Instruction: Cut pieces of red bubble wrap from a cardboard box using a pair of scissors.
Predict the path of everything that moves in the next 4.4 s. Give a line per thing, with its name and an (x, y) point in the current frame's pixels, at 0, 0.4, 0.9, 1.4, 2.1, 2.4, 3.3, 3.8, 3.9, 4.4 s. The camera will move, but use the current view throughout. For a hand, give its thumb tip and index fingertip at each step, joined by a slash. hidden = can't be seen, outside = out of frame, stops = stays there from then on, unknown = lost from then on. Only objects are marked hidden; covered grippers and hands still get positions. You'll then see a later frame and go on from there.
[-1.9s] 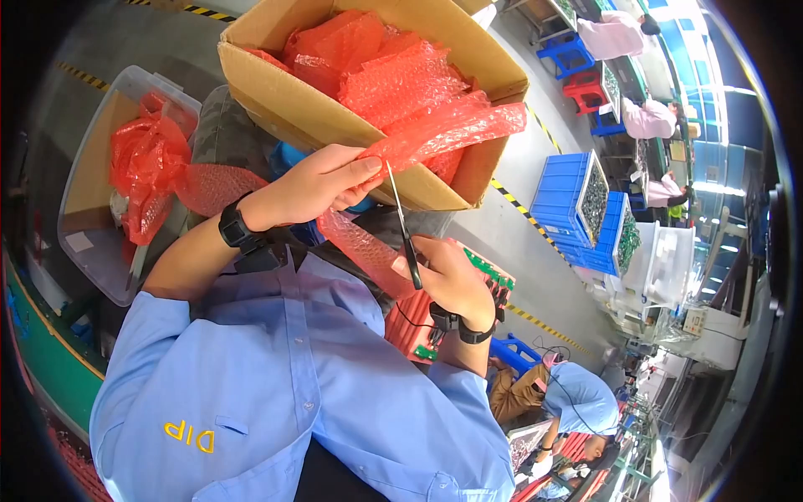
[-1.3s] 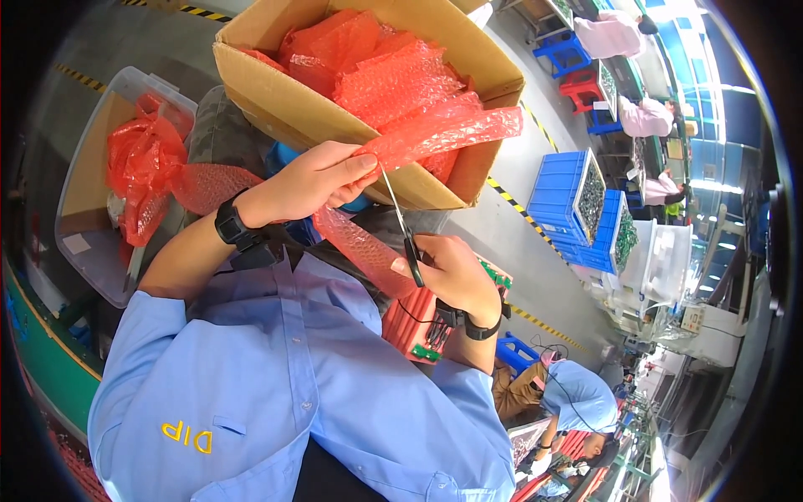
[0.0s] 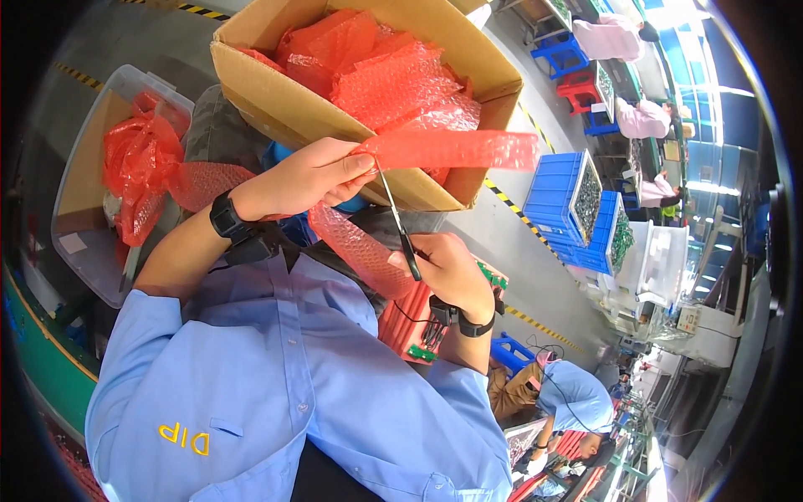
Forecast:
black-handled scissors: (400, 226) (400, 231) (411, 225) (407, 229) (415, 220) (413, 220) (421, 223) (387, 239) (387, 238) (378, 219)
left hand: (374, 154)/(357, 185) (374, 163)/(347, 189) (388, 153)/(373, 192) (377, 140)/(369, 180) (398, 158)/(370, 184) (397, 168)/(367, 191) (372, 175)/(360, 206) (353, 160)/(333, 205) (346, 151)/(328, 201) (357, 157)/(334, 196)
right hand: (393, 257)/(413, 262) (396, 262)/(413, 258) (402, 261)/(415, 259) (394, 266)/(419, 268) (403, 252)/(419, 255) (400, 252)/(416, 261) (415, 262)/(406, 261) (383, 275)/(388, 272) (383, 274)/(385, 272) (370, 253)/(369, 261)

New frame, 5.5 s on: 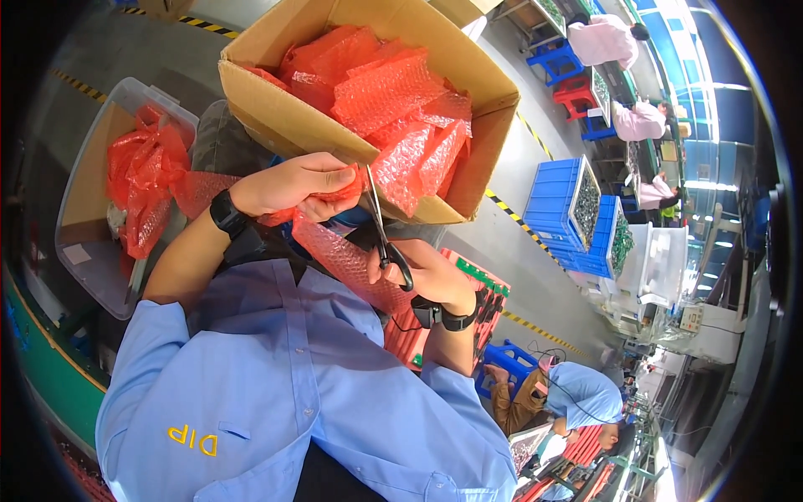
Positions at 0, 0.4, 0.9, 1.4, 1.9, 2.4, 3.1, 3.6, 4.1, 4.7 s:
black-handled scissors: (380, 231) (385, 226) (432, 141) (394, 192) (457, 212) (496, 173) (543, 124) (516, 182) (394, 253) (394, 227)
long red bubble wrap strip: (334, 195) (332, 195) (321, 216) (323, 217) (367, 229) (308, 281) (331, 196) (337, 183) (348, 190) (347, 187)
red bubble wrap piece: (412, 163) (415, 161) (411, 141) (389, 82) stops
left hand: (357, 174)/(334, 210) (356, 174)/(334, 211) (338, 194)/(327, 229) (351, 251)/(359, 182) (362, 247)/(375, 228) (366, 254)/(343, 276) (345, 192)/(344, 215) (349, 166)/(345, 192) (367, 174)/(366, 195) (373, 167)/(361, 192)
right hand: (378, 273)/(376, 275) (379, 273)/(379, 275) (427, 186)/(417, 183) (367, 202)/(372, 162) (422, 219)/(440, 173) (535, 245)/(554, 243) (477, 156)/(511, 140) (477, 202)/(492, 188) (382, 288)/(406, 267) (384, 262)/(403, 264)

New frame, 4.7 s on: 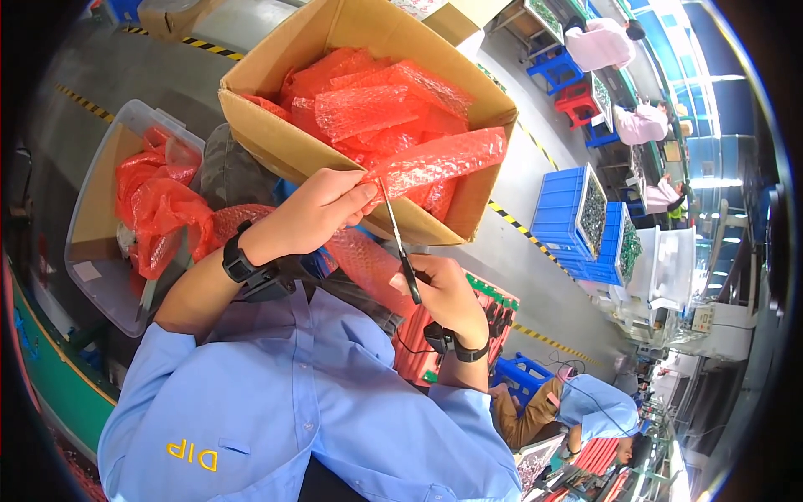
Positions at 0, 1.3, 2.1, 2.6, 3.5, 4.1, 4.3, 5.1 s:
black-handled scissors: (399, 245) (397, 252) (413, 244) (405, 286) (550, 226) (408, 263) (397, 258) (403, 258)
long red bubble wrap strip: (351, 207) (340, 216) (341, 233) (348, 283) (360, 253) (342, 218) stops
red bubble wrap piece: (442, 159) (392, 159) (392, 159) (392, 159) (392, 159) hidden hidden hidden
red bubble wrap piece: hidden hidden hidden hidden hidden (434, 150) (444, 164) (442, 155)
left hand: (376, 188)/(366, 212) (365, 187)/(346, 214) (353, 250)/(359, 238) (342, 306)/(363, 270) (357, 258)/(350, 276) (360, 200)/(357, 226) (368, 207)/(358, 229) (366, 201)/(357, 226)
right hand: (390, 279)/(409, 281) (388, 288)/(403, 290) (373, 285)/(374, 263) (369, 297)/(387, 281) (487, 225)/(504, 211) (394, 296)/(414, 286) (381, 291)/(408, 285) (396, 287)/(424, 288)

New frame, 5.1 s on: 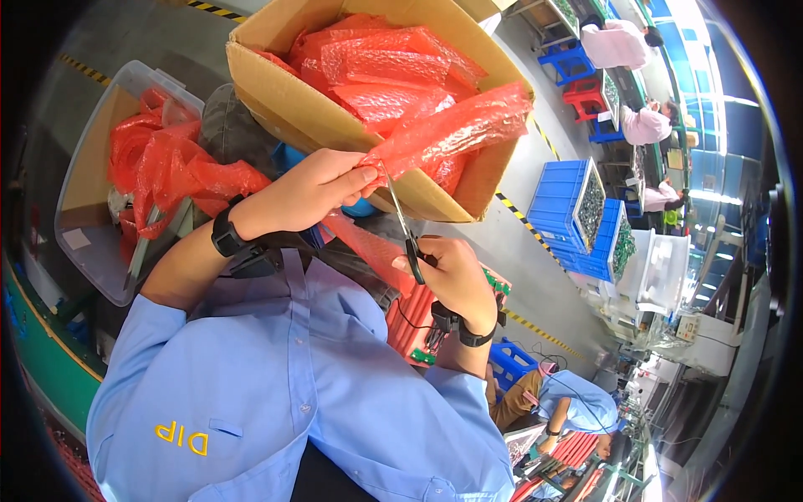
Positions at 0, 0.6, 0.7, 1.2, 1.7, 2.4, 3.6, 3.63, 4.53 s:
black-handled scissors: (406, 232) (395, 220) (395, 217) (401, 226) (380, 248) (409, 252) (329, 252) (330, 250) (318, 288)
long red bubble wrap strip: (351, 188) (341, 195) (339, 193) (350, 205) (348, 244) (337, 249) (311, 272) (314, 269) (294, 285)
red bubble wrap piece: (458, 129) (447, 160) (446, 156) (435, 127) stops
left hand: (376, 169)/(364, 195) (369, 178)/(347, 201) (369, 176)/(348, 198) (364, 206)/(363, 210) (359, 276)/(366, 200) (339, 271)/(347, 239) (340, 280)/(360, 257) (340, 279)/(358, 255) (277, 220)/(296, 195)
right hand: (398, 262)/(426, 265) (389, 260)/(400, 262) (388, 255)/(398, 260) (379, 265)/(375, 249) (344, 267)/(353, 241) (364, 268)/(388, 243) (336, 272)/(346, 255) (337, 272)/(346, 254) (327, 295)/(334, 285)

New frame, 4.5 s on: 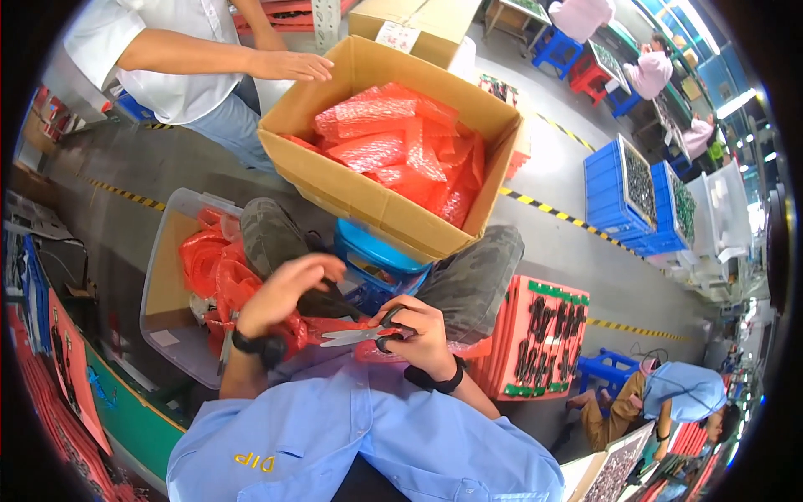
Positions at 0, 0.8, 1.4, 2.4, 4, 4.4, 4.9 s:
black-handled scissors: (373, 333) (372, 324) (381, 249) (376, 254) (605, 182) (667, 204) (676, 192)
long red bubble wrap strip: (351, 334) (356, 298) (369, 283) (366, 301) (479, 171) (358, 187) (345, 236)
open cardboard box: (391, 148) (379, 168) (390, 167) (409, 166) (398, 180) stops
blue plastic stool: (379, 264) (379, 287) hidden hidden (387, 276) stops
left hand: (326, 285)/(340, 263) (347, 238)/(342, 233) (351, 252)/(345, 247) (353, 256)/(354, 258) unknown
right hand: (383, 337)/(385, 327) (386, 330)/(384, 313) (407, 271)/(413, 252) (398, 271)/(406, 255) (605, 206)/(607, 188) (661, 199)/(659, 186) (677, 197)/(673, 186)

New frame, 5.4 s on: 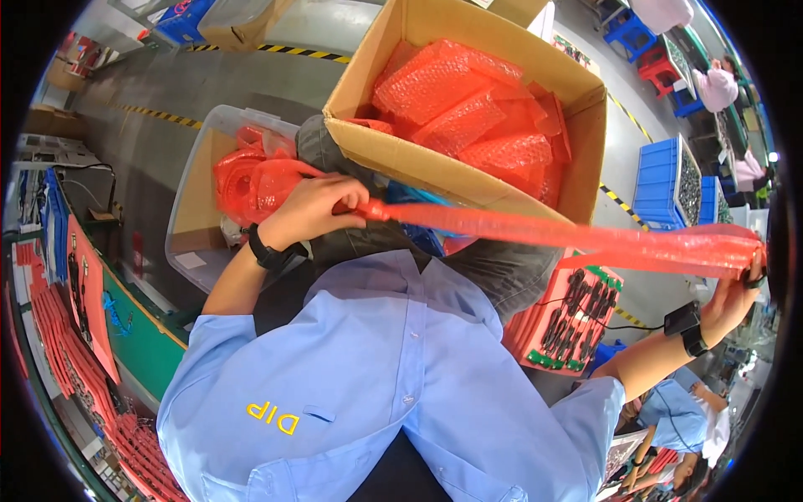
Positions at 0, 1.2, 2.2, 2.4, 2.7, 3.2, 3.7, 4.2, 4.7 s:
black-handled scissors: (759, 266) (717, 196) (480, 289) (396, 311) (434, 284) (449, 255) (460, 255) (468, 263) (541, 270)
long red bubble wrap strip: (464, 222) (465, 207) (415, 236) (394, 269) (393, 255) (364, 234) (389, 246) (353, 230) (411, 232)
left hand: (357, 228)/(367, 205) (320, 206)/(334, 191) (378, 214)/(379, 211) (393, 253)/(393, 253) (352, 211)/(356, 212) (258, 166)/(252, 159) (340, 238)/(350, 218) (154, 155)/(163, 150) (319, 220)/(329, 200)
right hand: (751, 261)/(755, 245) (702, 203)/(704, 185) (509, 299)/(513, 287) (433, 301)/(427, 292) (462, 292)/(461, 278) (464, 274)/(461, 262) (466, 274)/(466, 265) (464, 285)/(468, 273) (502, 287)/(510, 270)

